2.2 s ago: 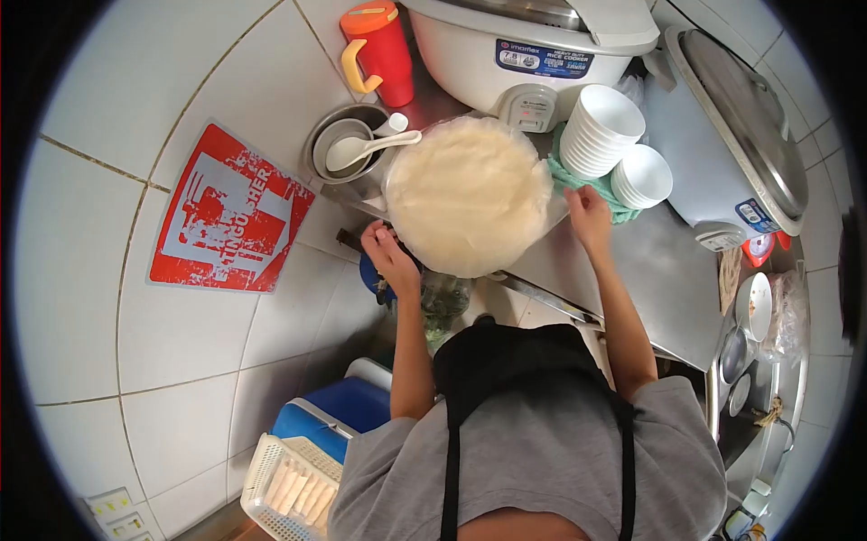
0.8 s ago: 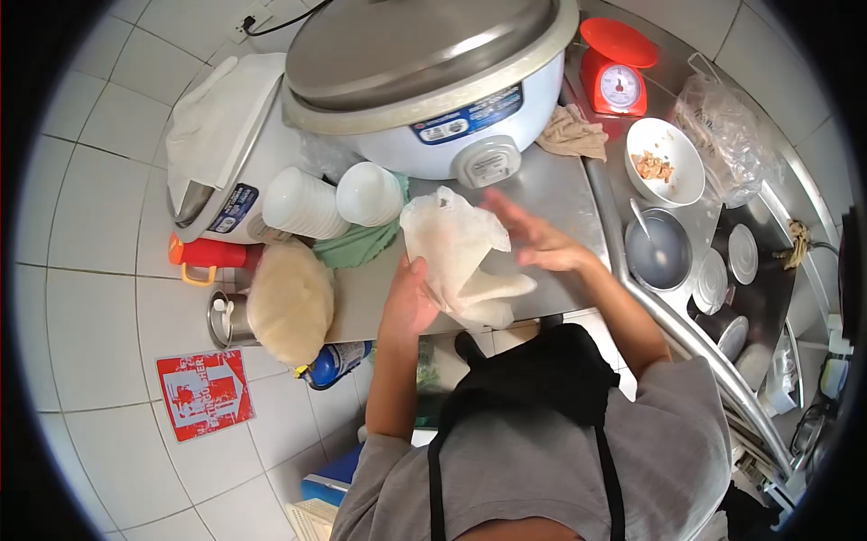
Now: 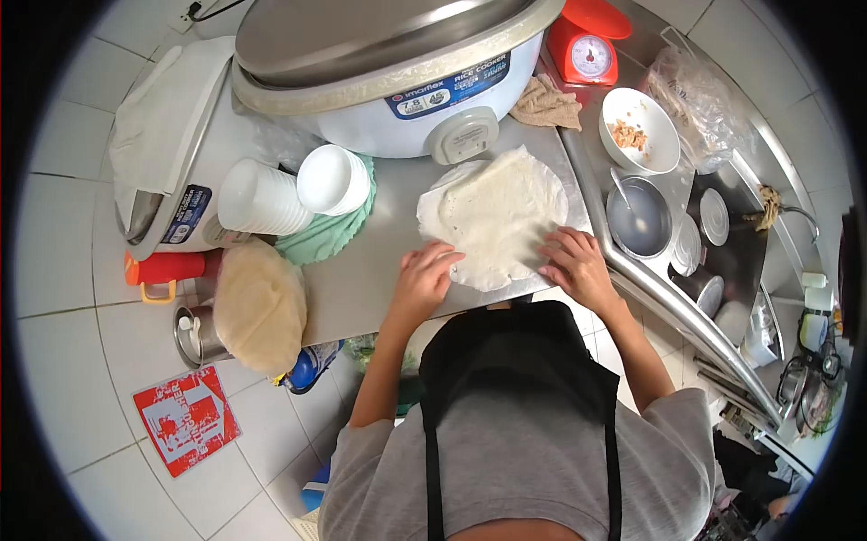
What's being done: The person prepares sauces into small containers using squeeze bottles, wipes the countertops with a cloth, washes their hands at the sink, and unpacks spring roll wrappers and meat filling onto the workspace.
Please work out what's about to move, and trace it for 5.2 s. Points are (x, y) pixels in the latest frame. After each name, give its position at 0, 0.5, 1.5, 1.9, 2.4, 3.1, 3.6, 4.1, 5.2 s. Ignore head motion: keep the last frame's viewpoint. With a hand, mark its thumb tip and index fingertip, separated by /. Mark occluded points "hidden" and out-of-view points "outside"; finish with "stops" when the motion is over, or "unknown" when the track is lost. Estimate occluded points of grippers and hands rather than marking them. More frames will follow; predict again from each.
round spring roll wrapper: (493, 219) (497, 236) (502, 223) stops
white bowl: (639, 131) (639, 131) (639, 131) (637, 128) (637, 127) (636, 126) (637, 126) (635, 126) (676, 129)
small portion of meat filling: (627, 135) (627, 135) (610, 136) hidden hidden (643, 155) (588, 15) (597, 15) (597, 15)
left hand: (446, 271)/(458, 263) (445, 209)/(453, 194) (614, 143)/(600, 123) (609, 123)/(601, 112) (609, 122)/(602, 109) (609, 124)/(601, 109) (606, 120)/(600, 102) (611, 122)/(599, 110) (659, 86)/(652, 72)
right hand: (546, 270)/(549, 251) (525, 208)/(525, 192) (609, 141)/(618, 135) (616, 126)/(613, 114) (617, 143)/(616, 139) (633, 143)/(630, 150) (582, 6)/(582, 9) (631, 129)/(628, 126) (694, 71)/(687, 63)

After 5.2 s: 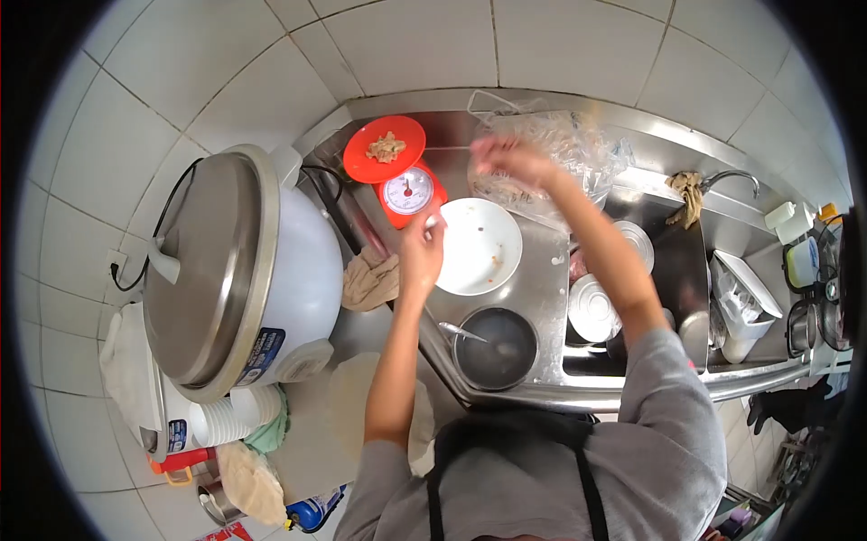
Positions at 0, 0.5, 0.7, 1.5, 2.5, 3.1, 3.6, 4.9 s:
large clear plastic carrier bag: (549, 162) (550, 169) (538, 175) (550, 171) (544, 170) (537, 170) (535, 177) (549, 179)
bag of filling with carrot bits: hidden hidden hidden (503, 150) (453, 184) (460, 205) (461, 213) (490, 171)
clear bag of meat filling: hidden hidden hidden hidden hidden (534, 179) (534, 179) (572, 168)
left hand: (440, 219)/(434, 202) (539, 152)/(540, 139) (523, 190)/(518, 189) (541, 127)/(541, 139) (443, 148)/(455, 132) (443, 174)/(457, 155) (441, 180)/(455, 163) (480, 145)/(486, 137)
right hand: (481, 160)/(473, 153) (572, 127)/(567, 116) (570, 146)/(559, 122) (573, 151)/(571, 131) (562, 151)/(562, 135) (544, 205)/(540, 193) (573, 188)/(579, 185) (566, 163)/(566, 170)

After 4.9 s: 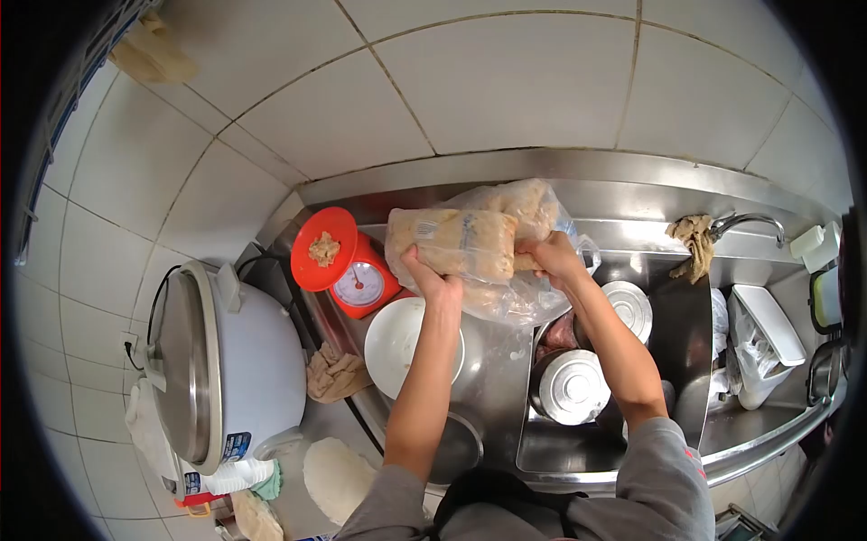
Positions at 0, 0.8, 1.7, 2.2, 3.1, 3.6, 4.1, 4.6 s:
bag of filling with carrot bits: (451, 245) (481, 245) (495, 232) stops
clear bag of meat filling: (515, 265) (599, 262) (512, 449) (470, 515) outside outside outside outside
left hand: (409, 243)/(422, 226) (446, 232)/(454, 237) (452, 389)/(483, 357) (486, 419)/(475, 386) (507, 471)/(512, 482) (457, 490)/(468, 494) (479, 511)/(477, 505) (470, 507)/(464, 507)
right hand: (520, 246)/(523, 251) (655, 256)/(659, 225) (541, 439)/(517, 424) (501, 477)/(491, 466) (514, 519)/(521, 511) (443, 536)/outside outside/(470, 536) (480, 527)/(491, 515)

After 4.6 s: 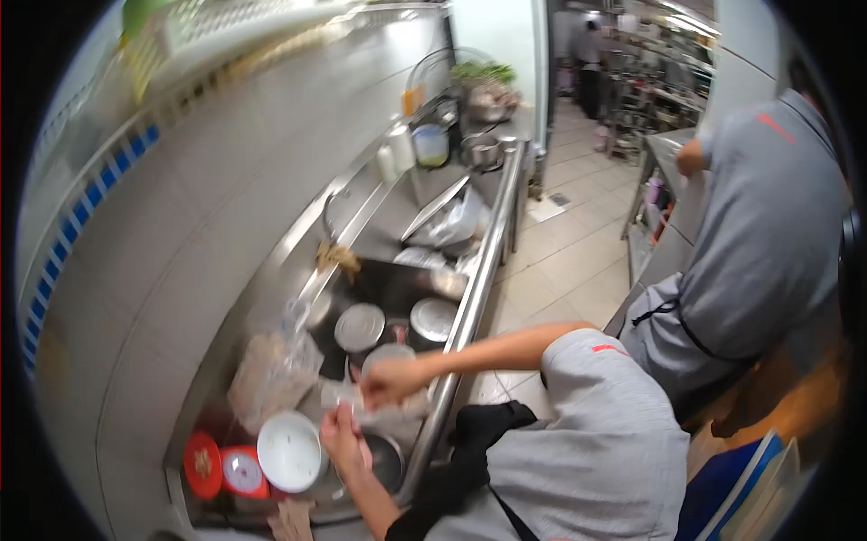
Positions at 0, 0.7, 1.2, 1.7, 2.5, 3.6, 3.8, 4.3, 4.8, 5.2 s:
clear bag of meat filling: (375, 403) (356, 420) (363, 438) (361, 431) (362, 380) (337, 327) (346, 330) (291, 396) (267, 398) (259, 419)
left hand: (341, 404)/(343, 412) (338, 412)/(347, 411) (363, 452)/(357, 438) (381, 451)/(366, 444) (323, 369)/(324, 372) (306, 313)/(312, 309) (304, 299)/(308, 286) (246, 407)/(259, 432) (233, 432)/(242, 427) (209, 427)/(216, 420)
right hand: (371, 409)/(375, 405) (368, 431)/(385, 419) (359, 429)/(383, 432) (351, 396)/(380, 404) (356, 350)/(356, 354) (347, 284)/(336, 299) (342, 319)/(330, 346) (305, 361)/(291, 362) (266, 390)/(235, 367) (272, 427)/(254, 440)

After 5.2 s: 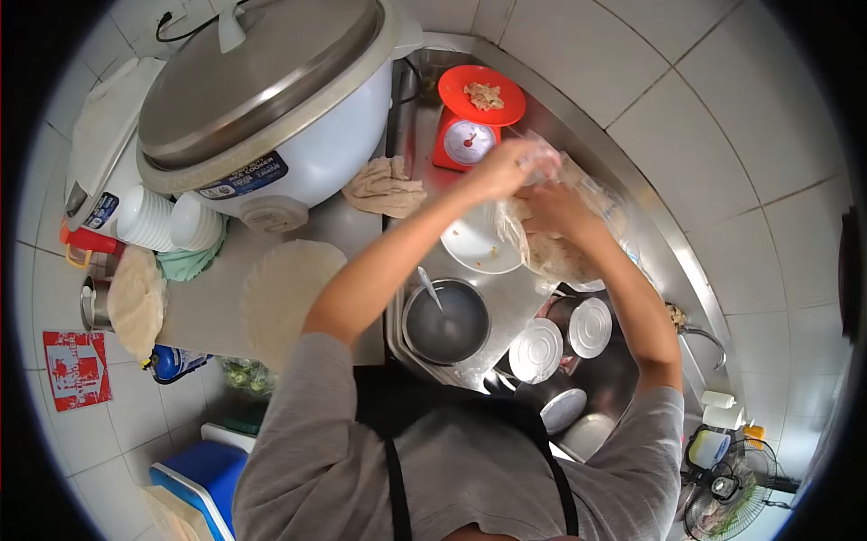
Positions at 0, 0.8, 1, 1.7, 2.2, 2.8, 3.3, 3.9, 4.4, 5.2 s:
clear bag of meat filling: (545, 227) (520, 220) (525, 208) (498, 222) (504, 213) (492, 210) (571, 163) (600, 241) (606, 407) (589, 536)
left hand: (551, 157)/(555, 166) (476, 231)/(472, 213) (480, 224)/(475, 209) (481, 177)/(481, 184) (537, 149)/(547, 155) (518, 146)/(529, 154) (657, 59)/(672, 78) (545, 338)/(539, 341) (631, 388)/(631, 386) (592, 534)/(585, 527)
right hand: (528, 232)/(514, 196) (536, 209)/(548, 186) (545, 178)/(548, 166) (498, 197)/(509, 174) (509, 217)/(506, 192) (488, 223)/(484, 191) (543, 159)/(550, 146) (612, 224)/(605, 207) (589, 399)/(611, 391) outside/(611, 530)

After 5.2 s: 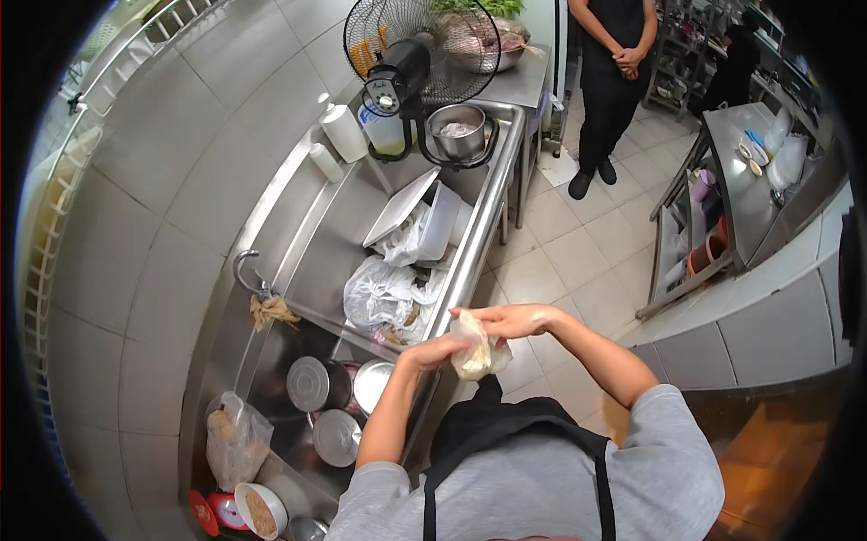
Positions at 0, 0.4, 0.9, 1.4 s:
clear bag of meat filling: (475, 346) (413, 237) (418, 254) (456, 211)
left hand: (472, 341)/(482, 333) (406, 254)/(407, 246) (409, 271)/(412, 264) (408, 259)/(396, 252)
right hand: (475, 331)/(453, 318) (427, 230)/(422, 222) (428, 246)/(403, 238) (462, 207)/(461, 209)

